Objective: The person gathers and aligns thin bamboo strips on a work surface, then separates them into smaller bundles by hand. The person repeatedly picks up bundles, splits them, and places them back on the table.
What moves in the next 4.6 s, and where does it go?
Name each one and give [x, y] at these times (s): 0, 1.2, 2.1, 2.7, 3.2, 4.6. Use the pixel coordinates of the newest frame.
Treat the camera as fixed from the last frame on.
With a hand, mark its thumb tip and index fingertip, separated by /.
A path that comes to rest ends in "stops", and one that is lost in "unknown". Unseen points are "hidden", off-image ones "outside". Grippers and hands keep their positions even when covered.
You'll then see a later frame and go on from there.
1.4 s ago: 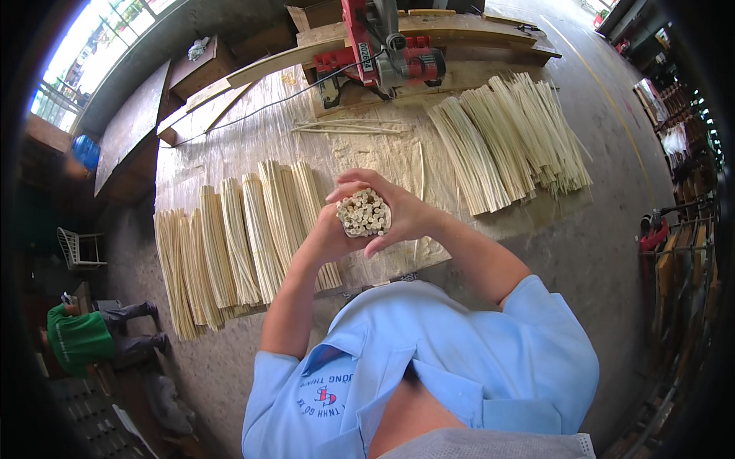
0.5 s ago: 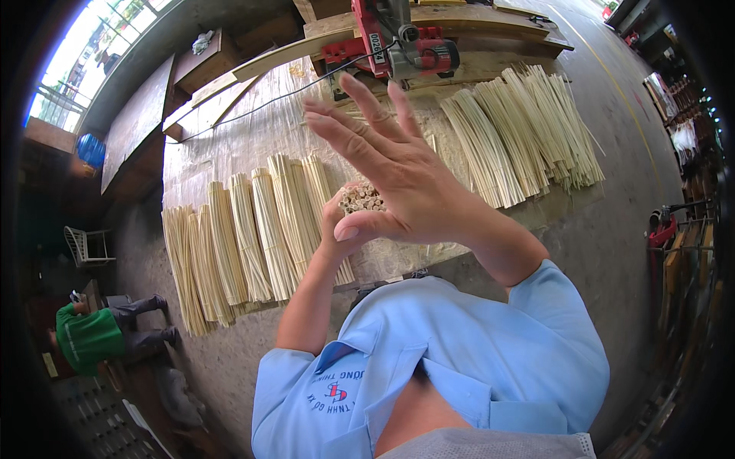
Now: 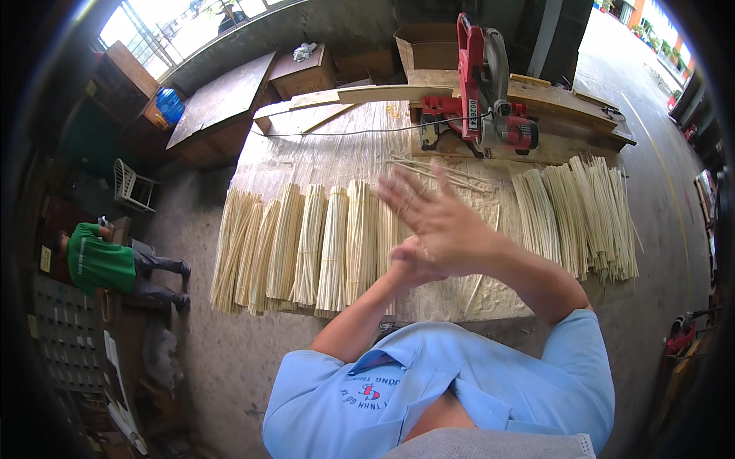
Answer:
bundle of pale bamboo strips: hidden [450, 242] [288, 235] [301, 239] stops
bundle of greenish-pale bamboo strips: [535, 218] [535, 218] [537, 223] [551, 231] [506, 231] [478, 253]
left hand: [449, 263]/[445, 233] [451, 272]/[438, 235] [298, 243]/[272, 227] [479, 256]/[469, 239] [506, 222]/[495, 217] [456, 223]/[463, 234]
right hand: [391, 258]/[383, 197] [446, 260]/[458, 207] [519, 260]/[531, 255] [547, 255]/[544, 250] [508, 267]/[505, 251] [491, 273]/[487, 264]

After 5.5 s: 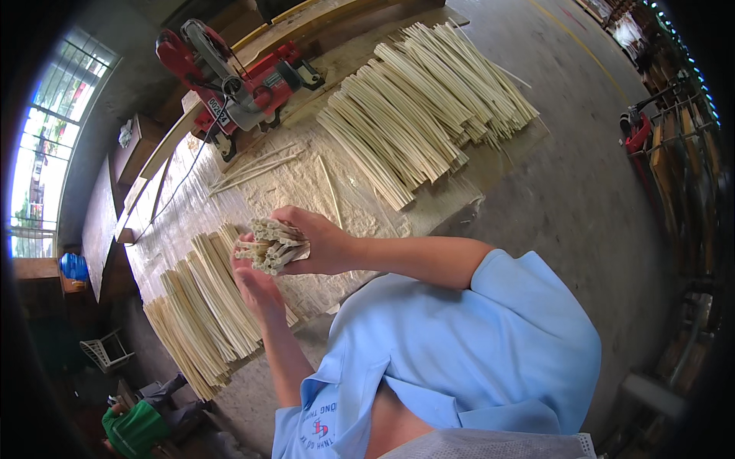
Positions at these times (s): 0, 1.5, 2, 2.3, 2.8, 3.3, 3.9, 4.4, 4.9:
left hand: [240, 270]/[241, 237] [291, 249]/[250, 231] [291, 245]/[247, 230] [281, 240]/[243, 232] [280, 242]/[242, 234] [277, 242]/[242, 233] [279, 241]/[244, 230] [277, 239]/[243, 227] [272, 238]/[239, 229]
right hand: [283, 276]/[270, 221] [288, 253]/[280, 229] [289, 242]/[282, 228] [293, 236]/[286, 221] [291, 238]/[288, 223] [279, 240]/[277, 225] [277, 243]/[277, 225] [281, 232]/[277, 224] [287, 226]/[282, 219]

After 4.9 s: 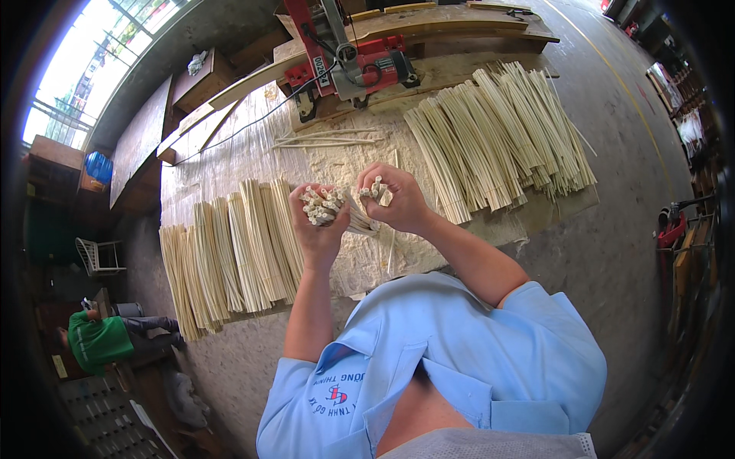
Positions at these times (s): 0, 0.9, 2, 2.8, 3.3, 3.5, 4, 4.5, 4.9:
left hand: [345, 205]/[316, 185] [349, 209]/[318, 187] [349, 204]/[322, 185] [354, 206]/[326, 187] [357, 209]/[332, 188] [358, 208]/[331, 187] [356, 206]/[329, 183] stops
right hand: [365, 199]/[367, 190] [346, 206]/[350, 189] [359, 197]/[354, 185] [349, 208]/[353, 195] [353, 212]/[355, 198] [359, 206]/[361, 195] [358, 198]/[360, 188] [355, 203]/[351, 189] [351, 209]/[354, 198]

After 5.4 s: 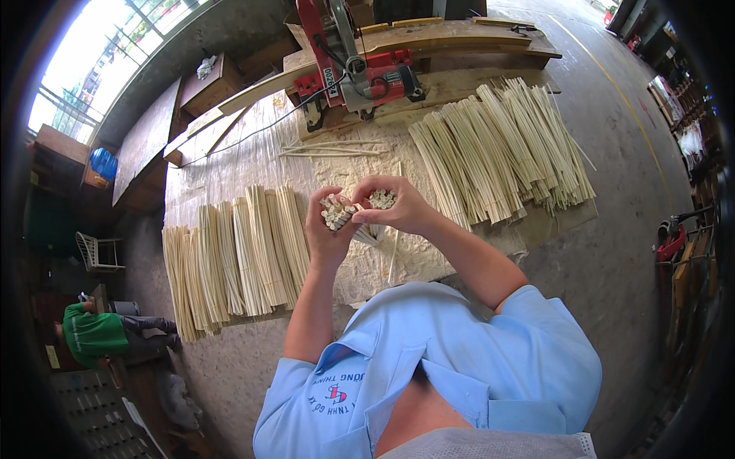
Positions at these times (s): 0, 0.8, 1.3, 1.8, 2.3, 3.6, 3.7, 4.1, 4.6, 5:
left hand: [366, 213]/[340, 189] [359, 213]/[341, 195] [359, 210]/[344, 191] [352, 206]/[341, 196] [351, 208]/[341, 187] [352, 208]/[339, 194] [351, 207]/[339, 195] [345, 207]/[339, 195] [348, 206]/[340, 195] [352, 207]/[345, 199]
right hand: [359, 219]/[358, 205] [354, 217]/[349, 197] [367, 199]/[361, 185] [356, 204]/[355, 195] [357, 197]/[359, 178] [368, 201]/[366, 189] [370, 200]/[367, 188] [355, 205]/[348, 177] [357, 201]/[352, 189] [365, 200]/[360, 191]

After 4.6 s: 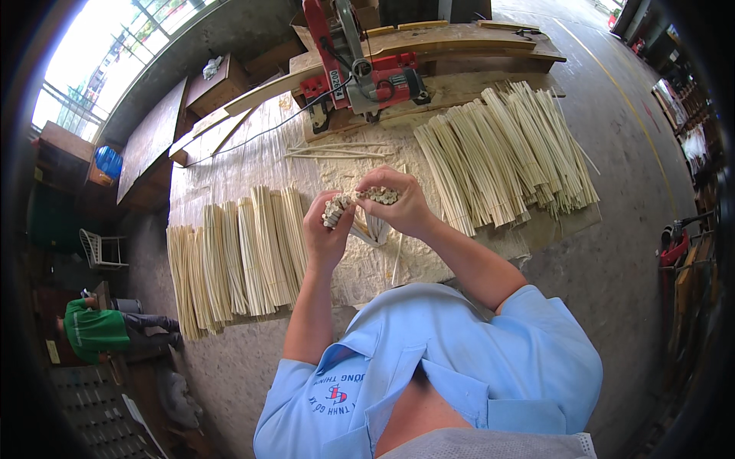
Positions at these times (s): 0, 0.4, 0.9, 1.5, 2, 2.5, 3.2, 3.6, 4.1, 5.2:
left hand: [352, 208]/[344, 197] [356, 209]/[349, 201] [360, 209]/[352, 202] [362, 211]/[355, 203] [370, 215]/[359, 203] [370, 215]/[357, 202] [359, 213]/[350, 204] [356, 207]/[350, 199] [359, 202]/[354, 196] [313, 182]/[306, 179]
right hand: [361, 203]/[357, 191] [369, 203]/[364, 194] [364, 207]/[357, 193] [367, 212]/[361, 199] [370, 208]/[367, 199] [365, 218]/[364, 203] [363, 210]/[358, 198] [362, 204]/[357, 195] [370, 196]/[364, 189] [361, 210]/[359, 201]

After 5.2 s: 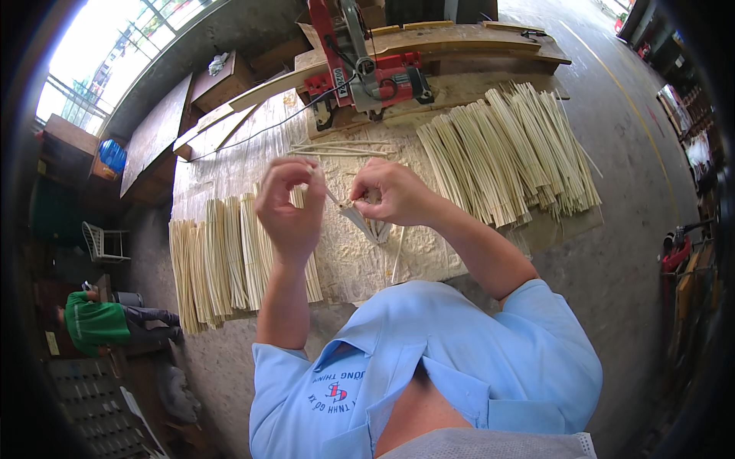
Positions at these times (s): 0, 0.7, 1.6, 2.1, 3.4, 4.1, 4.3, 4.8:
bundle of greenish-pale bamboo strips: [372, 211] [388, 203] [369, 212] [367, 218] [348, 214] stops
single thin bamboo strip: [331, 195] [300, 131] [324, 173] stops
left hand: [312, 179]/[305, 176] [253, 208]/[252, 206] [367, 224]/[350, 197] [367, 222]/[358, 204] [363, 221]/[352, 199] [360, 221]/[348, 197] [359, 221]/[347, 198] [356, 212]/[346, 197]
right hand: [360, 207]/[359, 198] [391, 187]/[391, 179] [370, 206]/[366, 199] [366, 214]/[364, 207] [371, 216]/[377, 200] [381, 223]/[379, 205] [377, 226]/[376, 209] [382, 222]/[383, 207]

